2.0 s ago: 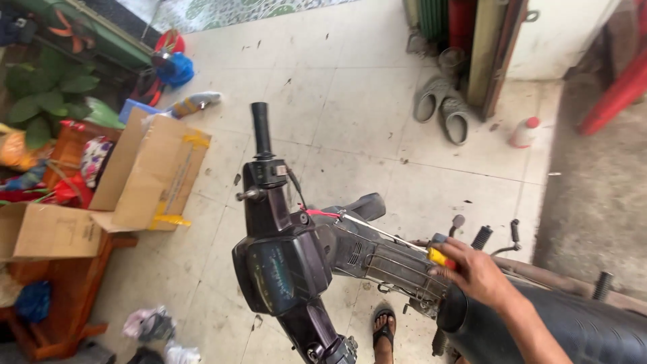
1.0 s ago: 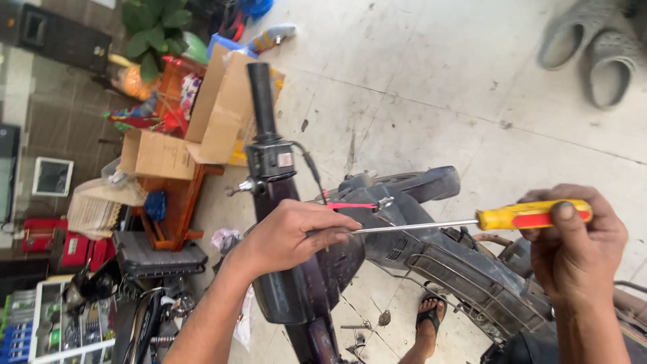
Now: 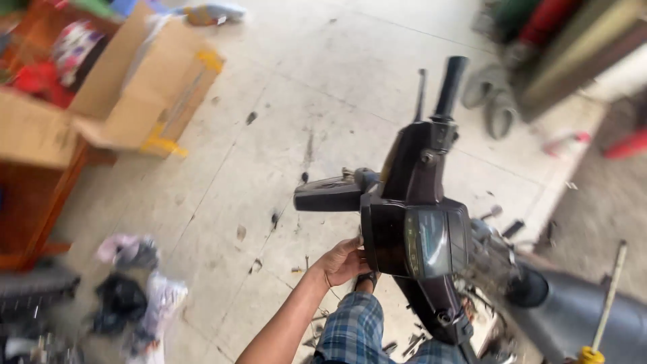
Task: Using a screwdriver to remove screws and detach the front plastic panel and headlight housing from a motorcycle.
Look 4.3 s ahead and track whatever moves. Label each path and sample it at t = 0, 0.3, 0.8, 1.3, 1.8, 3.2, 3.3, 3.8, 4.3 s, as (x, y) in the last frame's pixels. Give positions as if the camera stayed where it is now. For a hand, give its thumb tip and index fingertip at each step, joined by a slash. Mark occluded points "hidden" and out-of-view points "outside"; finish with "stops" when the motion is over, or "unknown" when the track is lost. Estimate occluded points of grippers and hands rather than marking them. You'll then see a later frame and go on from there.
yellow and red screwdriver: (591, 353) outside (396, 345) (397, 343) (399, 333) (404, 335) (406, 335) (408, 317) (413, 324)
left hand: (360, 236)/(373, 242) (357, 231)/(376, 244) (382, 273)/(389, 265) (380, 263)/(381, 251) (379, 266)/(379, 254) (378, 262)/(378, 253) (379, 263)/(377, 253) (385, 279)/(385, 265) (390, 267)/(388, 258)
right hand: outside/(506, 343) outside outside/(399, 355) (393, 360)/(400, 348) (401, 347)/(400, 335) (408, 345)/(404, 336) (412, 346)/(405, 339) (402, 327)/(414, 322) (408, 336)/(420, 331)

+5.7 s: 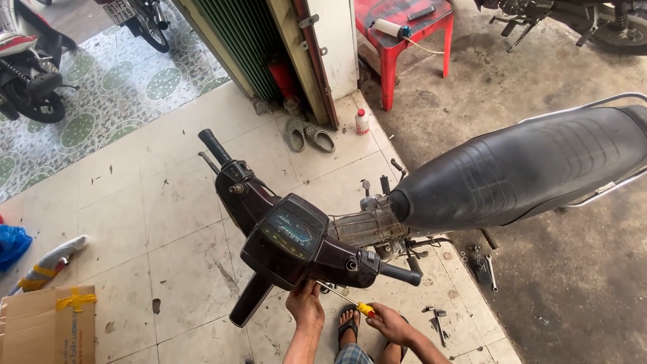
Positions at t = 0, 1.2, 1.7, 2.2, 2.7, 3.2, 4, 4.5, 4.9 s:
right hand: (369, 319)/(367, 314) (373, 316)/(380, 306) (373, 318)/(378, 312) (376, 319)/(376, 313) (369, 324)/(373, 310) (368, 319)/(378, 310) (369, 324)/(373, 309) (365, 321)/(371, 313) (365, 313)/(371, 304)

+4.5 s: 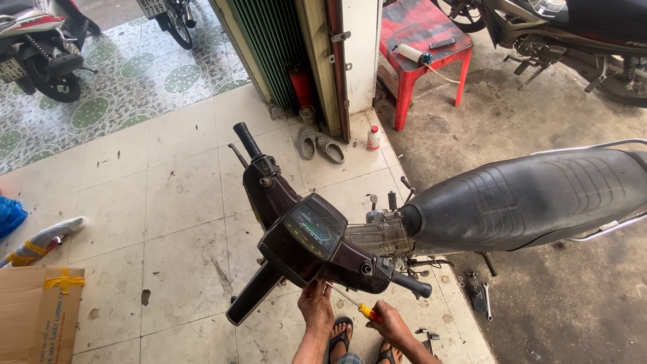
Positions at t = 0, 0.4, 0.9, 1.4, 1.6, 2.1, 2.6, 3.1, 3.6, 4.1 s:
yellow and red screwdriver: (361, 307) (364, 302) (360, 301) (351, 293) (349, 292) (348, 292) (347, 292) (350, 293) stops
right hand: (369, 325)/(375, 318) (369, 317)/(375, 309) (359, 311)/(360, 303) (352, 301)/(355, 291) (354, 295)/(352, 294) (352, 296)/(352, 293) (351, 298)/(350, 293) (354, 301)/(355, 295) (354, 304)/(356, 305) (353, 304)/(353, 293)

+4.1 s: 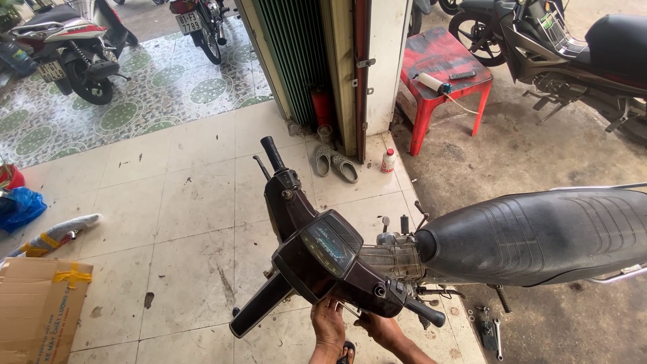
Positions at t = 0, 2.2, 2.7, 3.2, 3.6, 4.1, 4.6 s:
yellow and red screwdriver: (358, 316) hidden hidden (471, 205) (325, 104) (301, 151) (283, 189)
left hand: (327, 299)/(329, 290) (276, 340)/(280, 332) (248, 245)/(257, 241) (271, 238)/(279, 235) (265, 221)/(266, 216) (272, 216)/(278, 217) (292, 224)/(296, 225)

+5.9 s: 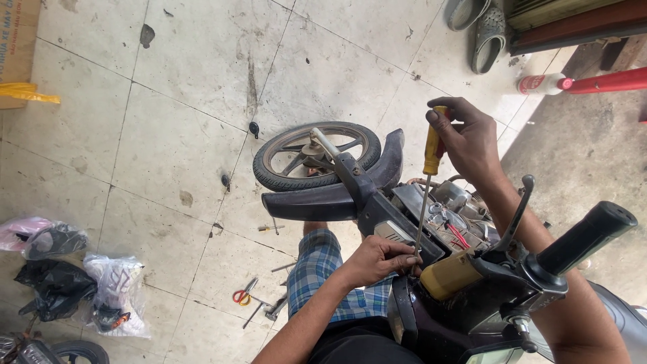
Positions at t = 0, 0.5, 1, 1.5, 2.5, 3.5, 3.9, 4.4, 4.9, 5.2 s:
yellow and red screwdriver: (430, 173) (434, 171) (438, 171) (432, 169) (440, 176) (445, 179) (445, 174) (449, 168) (439, 166) (433, 167)
left hand: (418, 260)/(420, 257) (419, 264)/(422, 256) (420, 265)/(423, 259) (418, 252)/(426, 250) (445, 181)/(438, 174) (427, 273)/(424, 270) (422, 275)/(423, 270) (423, 279)/(421, 271) (424, 271)/(422, 269) (419, 270)/(421, 266)
right hand: (430, 113)/(433, 104) (447, 92)/(429, 107) (461, 88)/(425, 104) (455, 94)/(427, 106) (449, 94)/(429, 92) (463, 87)/(429, 115) (472, 93)/(441, 112) (492, 100)/(446, 102) (468, 108)/(425, 117) (456, 109)/(414, 122)

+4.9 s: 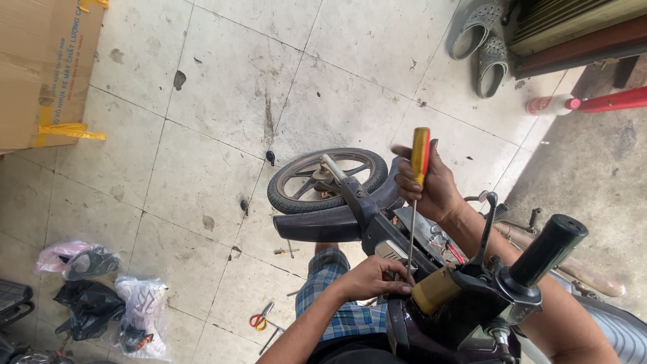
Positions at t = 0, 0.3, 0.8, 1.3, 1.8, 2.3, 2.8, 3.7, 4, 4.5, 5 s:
yellow and red screwdriver: (417, 192) (411, 194) (485, 175) outside outside outside outside (340, 343) (343, 325) (350, 298) (357, 297)
headlight housing: (391, 329) (391, 329) (391, 329) (404, 328) (403, 354) (401, 354) (378, 327) (362, 325) (361, 306) (361, 286) (381, 291)
left hand: (410, 291)/(410, 289) (407, 290)/(410, 287) (396, 263)/(404, 269) (415, 361)/(414, 292) outside/(410, 312) (395, 340)/(388, 321) (359, 312)/(384, 278) (342, 338)/(373, 308) (336, 316)/(364, 287) (342, 287)/(363, 271) (359, 280)/(367, 277)
right hand: (438, 139)/(400, 149) (428, 140)/(390, 154) (512, 120)/(494, 141) outside outside outside outside/(392, 363) (367, 336)/(371, 331) (363, 320)/(359, 316) (367, 297)/(368, 290) (376, 300)/(369, 295)

